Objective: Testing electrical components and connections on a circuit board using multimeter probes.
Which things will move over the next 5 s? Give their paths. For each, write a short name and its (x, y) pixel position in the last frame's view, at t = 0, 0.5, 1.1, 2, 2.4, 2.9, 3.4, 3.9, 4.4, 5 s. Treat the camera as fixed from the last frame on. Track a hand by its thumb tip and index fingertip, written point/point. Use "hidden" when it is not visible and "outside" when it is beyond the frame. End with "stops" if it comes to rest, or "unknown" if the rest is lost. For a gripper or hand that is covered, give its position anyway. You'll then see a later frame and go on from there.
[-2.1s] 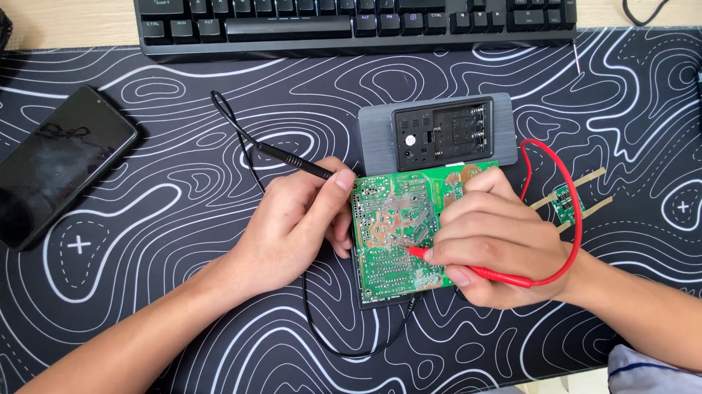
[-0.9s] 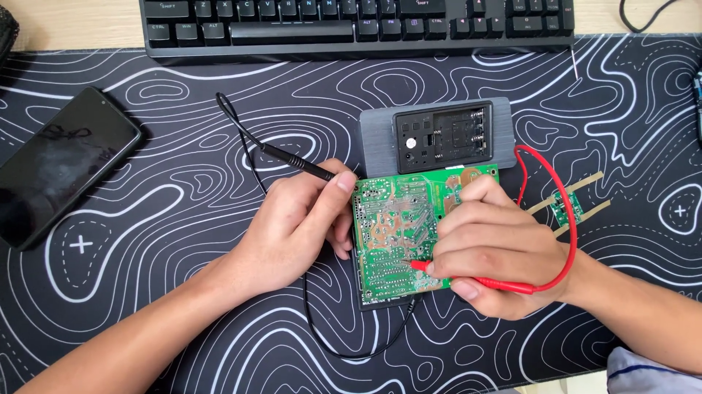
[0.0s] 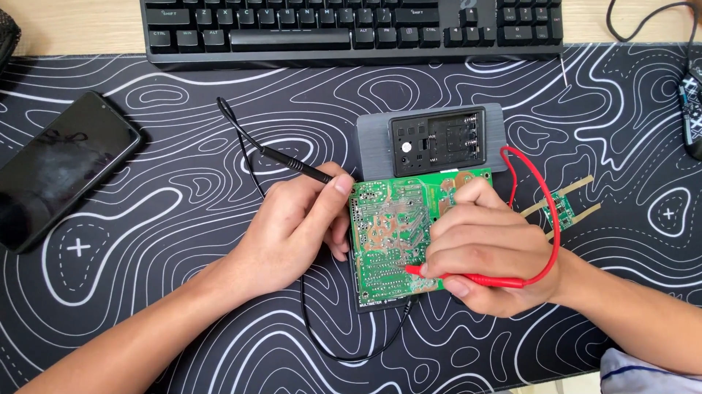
red multimeter probe: (465, 277) (476, 277) (499, 264) (498, 223) (495, 213) (492, 220) (494, 223) (495, 223) (494, 224) (482, 225)
right hand: (447, 278)/(426, 275) (458, 280)/(438, 278) (473, 262)/(473, 272) (495, 220)/(471, 224) (488, 210)/(468, 213) (483, 215)/(466, 217) (482, 220)/(466, 222) (483, 221)/(466, 222) (484, 219)/(467, 221) (469, 224)/(450, 218)

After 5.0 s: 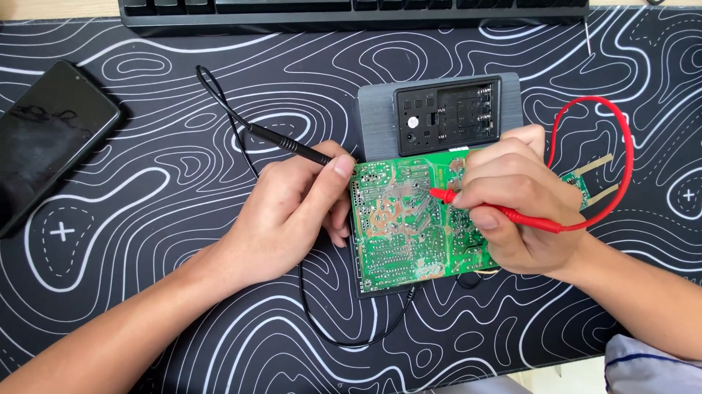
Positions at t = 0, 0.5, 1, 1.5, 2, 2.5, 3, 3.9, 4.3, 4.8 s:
red multimeter probe: (495, 210) (486, 226) (490, 223) (491, 229) (502, 239) (515, 239) (487, 274) (481, 263) stops
right hand: (481, 209)/(459, 202) (473, 230)/(450, 221) (479, 227)/(453, 218) (479, 232)/(455, 226) (488, 237)/(465, 236) (500, 240)/(478, 239) (470, 282)/(452, 265) (462, 271)/(445, 258) (458, 271)/(441, 261) (453, 268)/(438, 262)

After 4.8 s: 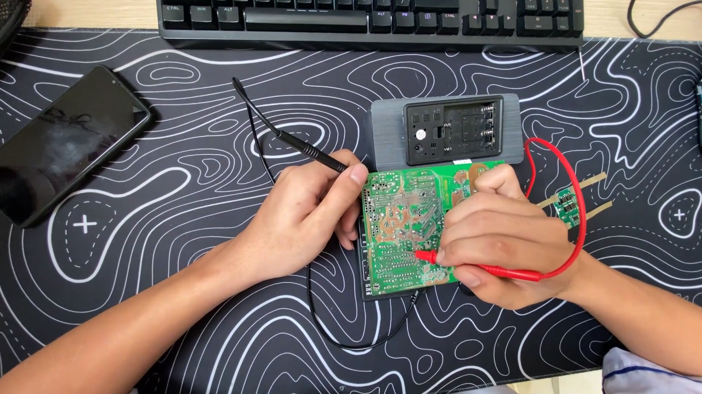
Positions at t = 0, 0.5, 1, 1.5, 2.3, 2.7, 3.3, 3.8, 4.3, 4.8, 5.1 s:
red multimeter probe: (478, 267) (466, 266) (461, 269) (461, 253) (442, 242) (436, 240) (431, 234) stops
right hand: (457, 268)/(443, 263) (445, 268)/(432, 259) (435, 272)/(420, 254) (439, 252)/(425, 241) (444, 253)/(408, 220) (437, 251)/(402, 218) (436, 250)/(399, 211) (435, 253)/(396, 218) stops

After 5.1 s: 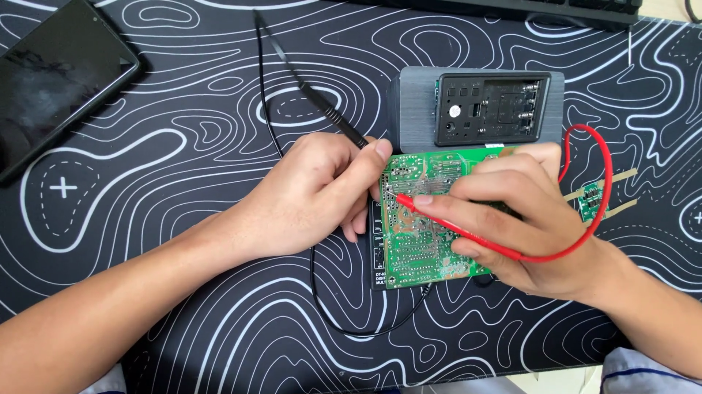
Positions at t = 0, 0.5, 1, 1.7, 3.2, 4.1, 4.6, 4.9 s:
red multimeter probe: (458, 230) (412, 201) (538, 201) (557, 198) (602, 164) (565, 174) (584, 207) (568, 204)
black multimeter probe: (336, 117) (343, 110) (345, 119) (345, 124) (342, 116) (358, 108) stops
black battery holder with small circuit board: (491, 109) (491, 109) (491, 109) (491, 109) (484, 153) (477, 165) (475, 186) (467, 201)
left hand: (391, 145)/(368, 219) (394, 146)/(367, 211) (394, 147)/(371, 210) (400, 147)/(355, 233) (397, 148)/(368, 216) (403, 179)/(384, 164) (432, 219)/(422, 165) (438, 237)/(425, 163)
right hand: (467, 243)/(424, 204) (392, 211)/(397, 203) (513, 208)/(483, 188) (543, 199)/(521, 184) (531, 177)/(551, 178) (489, 215)/(526, 186) (504, 243)/(547, 227) (499, 254)/(523, 226)

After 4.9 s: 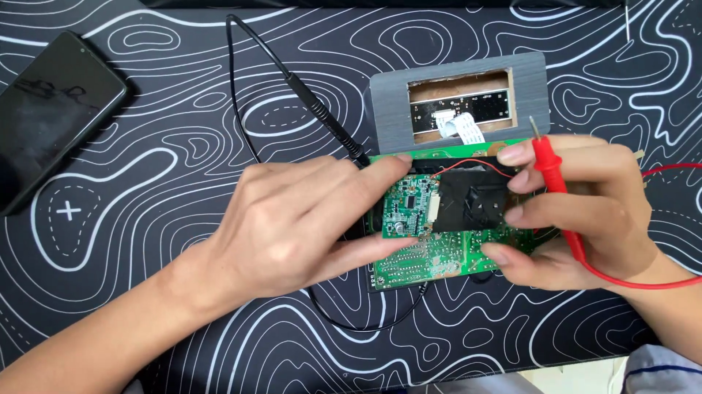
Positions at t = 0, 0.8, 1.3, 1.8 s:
red multimeter probe: (557, 194) (512, 188) (516, 216) (514, 228)
black battery holder with small circuit board: (443, 198) (447, 207) (446, 209) (450, 219)
left hand: (414, 237)/(395, 164) (434, 242)/(408, 177) (434, 257)/(403, 175) (435, 266)/(408, 183)
right hand: (489, 249)/(512, 219) (456, 225)/(464, 195) (484, 250)/(458, 206) (477, 263)/(458, 216)

